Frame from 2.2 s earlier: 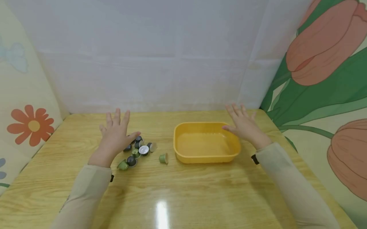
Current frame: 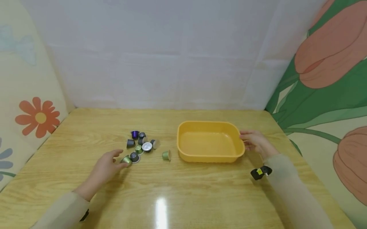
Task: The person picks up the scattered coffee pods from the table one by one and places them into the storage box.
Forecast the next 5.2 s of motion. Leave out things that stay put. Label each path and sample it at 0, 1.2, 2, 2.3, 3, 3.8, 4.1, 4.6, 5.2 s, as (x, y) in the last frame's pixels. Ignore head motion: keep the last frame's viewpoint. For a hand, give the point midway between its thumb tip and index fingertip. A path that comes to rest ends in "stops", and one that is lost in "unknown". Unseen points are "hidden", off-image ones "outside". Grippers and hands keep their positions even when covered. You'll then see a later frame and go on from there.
shiny green coffee pod: (127, 161) (126, 160) (129, 157) (133, 156) (147, 153) (154, 148) (157, 146) (163, 143) (172, 139)
left hand: (120, 157) (123, 160) (126, 159) (131, 157) (145, 154) (151, 149) (153, 147) (160, 144) (170, 139)

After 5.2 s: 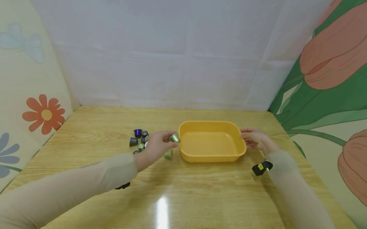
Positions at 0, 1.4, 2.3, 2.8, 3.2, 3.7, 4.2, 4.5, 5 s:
shiny green coffee pod: (174, 138) (193, 134) (197, 137) (200, 134) (203, 135) (204, 136) (204, 138) (205, 139) (203, 146)
left hand: (172, 138) (190, 135) (194, 138) (197, 135) (199, 136) (200, 137) (200, 139) (201, 141) (199, 138)

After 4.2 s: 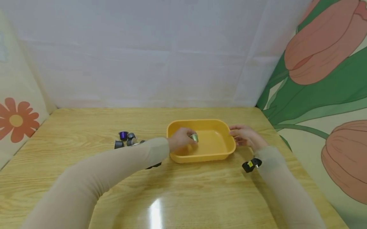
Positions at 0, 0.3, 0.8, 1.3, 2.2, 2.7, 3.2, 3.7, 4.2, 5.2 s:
shiny green coffee pod: (194, 137) (195, 139) (193, 146) stops
left hand: (190, 139) (191, 140) (188, 138) (185, 136) (169, 133) (160, 137) (154, 145) (153, 152) stops

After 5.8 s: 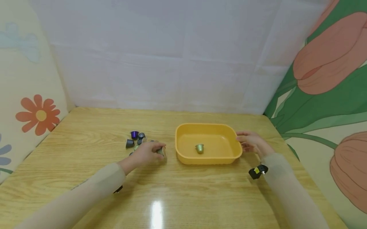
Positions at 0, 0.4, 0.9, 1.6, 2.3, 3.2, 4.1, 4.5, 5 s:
light green coffee pod: (162, 151) (161, 145) (168, 138) (177, 136) (182, 135) (193, 136) (195, 137) stops
left hand: (159, 150) (159, 144) (165, 137) (174, 135) (179, 134) (189, 134) (192, 137) stops

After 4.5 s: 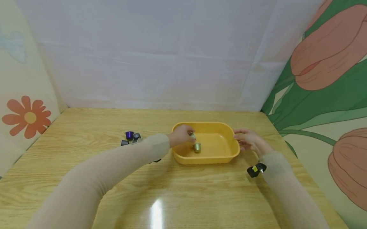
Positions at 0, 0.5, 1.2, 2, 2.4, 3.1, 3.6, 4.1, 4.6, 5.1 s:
light green coffee pod: (193, 137) (194, 138) (195, 138) (202, 137) stops
left hand: (189, 136) (191, 137) (191, 138) (186, 134) (181, 135) (163, 137) (150, 140) (144, 141) (137, 141) (129, 143)

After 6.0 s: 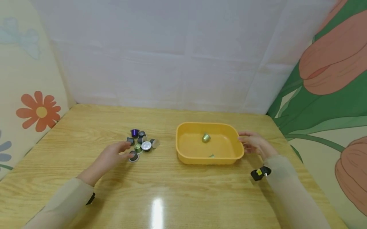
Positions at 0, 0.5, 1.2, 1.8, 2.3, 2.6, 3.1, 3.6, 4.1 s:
dark gray coffee pod: (134, 156) (134, 156) (133, 154) (131, 152) (130, 149) (133, 147) (138, 142) (146, 139) (153, 140)
left hand: (127, 149) (128, 152) (130, 153) (128, 152) (128, 149) (131, 147) (136, 142) (144, 138) (150, 139)

